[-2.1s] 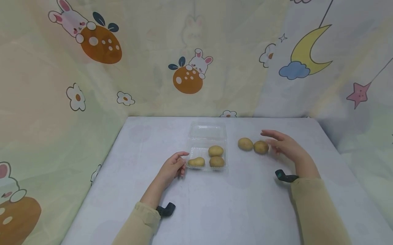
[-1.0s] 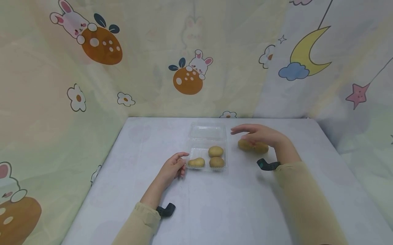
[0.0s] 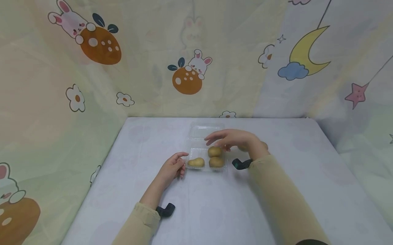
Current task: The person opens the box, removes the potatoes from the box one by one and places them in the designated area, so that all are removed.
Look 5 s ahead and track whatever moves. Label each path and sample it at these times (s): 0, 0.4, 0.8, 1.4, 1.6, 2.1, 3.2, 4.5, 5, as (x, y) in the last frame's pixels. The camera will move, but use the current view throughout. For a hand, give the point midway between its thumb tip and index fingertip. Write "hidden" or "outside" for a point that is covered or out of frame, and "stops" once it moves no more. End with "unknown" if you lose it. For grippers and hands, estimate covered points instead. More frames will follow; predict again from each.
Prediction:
elongated yellow potato: (196, 163) (196, 163) (196, 163) (196, 163) (196, 163) (196, 163) (196, 163) (196, 160) (200, 154)
right hand: (212, 144) (204, 148) (199, 154) (196, 160) (196, 161) (196, 163) (195, 162) (193, 160) (197, 154)

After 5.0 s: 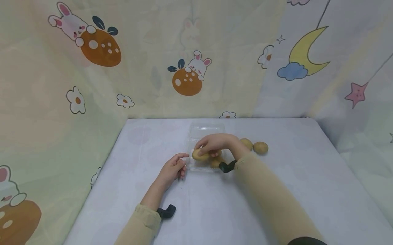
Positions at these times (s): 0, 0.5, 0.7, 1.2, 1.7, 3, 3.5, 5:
elongated yellow potato: (201, 155) (215, 146) (223, 145) (237, 147) (259, 150) (277, 151) stops
right hand: (197, 155) (213, 147) (220, 145) (235, 145) (258, 148) (277, 147) stops

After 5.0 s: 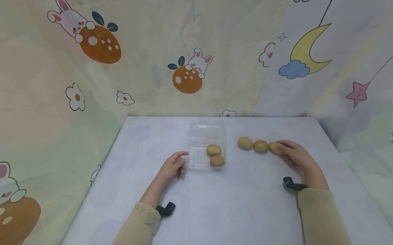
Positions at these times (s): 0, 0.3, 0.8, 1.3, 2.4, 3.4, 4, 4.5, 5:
round brown potato: (217, 161) (217, 161) (217, 161) (217, 161) (217, 161) (205, 160) (203, 159) (197, 157) (196, 157)
right hand: (279, 144) (281, 142) (282, 137) (272, 137) (222, 140) (196, 150) (194, 152) (191, 149) (195, 154)

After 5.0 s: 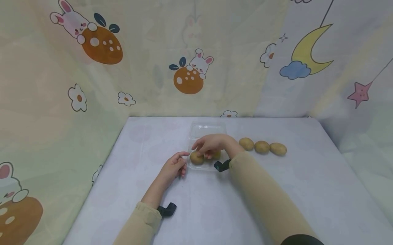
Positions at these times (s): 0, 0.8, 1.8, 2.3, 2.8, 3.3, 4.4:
round brown potato: (197, 158) (198, 159) (198, 160) (198, 160) (200, 159) (202, 156) (220, 149)
right hand: (196, 154) (198, 159) (197, 161) (198, 160) (200, 159) (202, 156) (222, 146)

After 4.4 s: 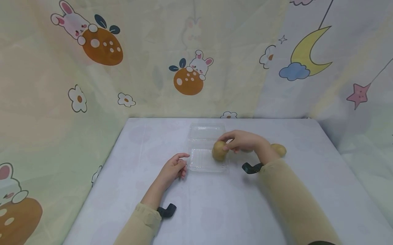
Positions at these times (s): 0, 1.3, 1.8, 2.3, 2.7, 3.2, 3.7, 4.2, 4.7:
round brown potato: (220, 150) (252, 157) (251, 163) (250, 163) (251, 163) (251, 163) (251, 164) (254, 162) (254, 162)
right hand: (222, 147) (255, 157) (254, 161) (253, 162) (254, 161) (254, 162) (255, 161) (258, 157) (256, 155)

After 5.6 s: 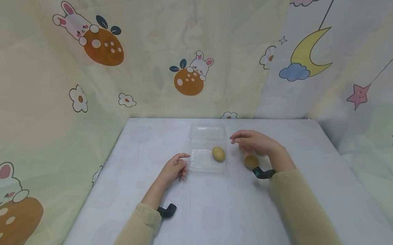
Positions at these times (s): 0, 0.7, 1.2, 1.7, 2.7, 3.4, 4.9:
oval yellow potato: (219, 154) (219, 154) (213, 156) (204, 158) (197, 161) stops
right hand: (236, 141) (216, 142) (202, 147) (204, 148) (197, 158) (197, 161) (196, 162)

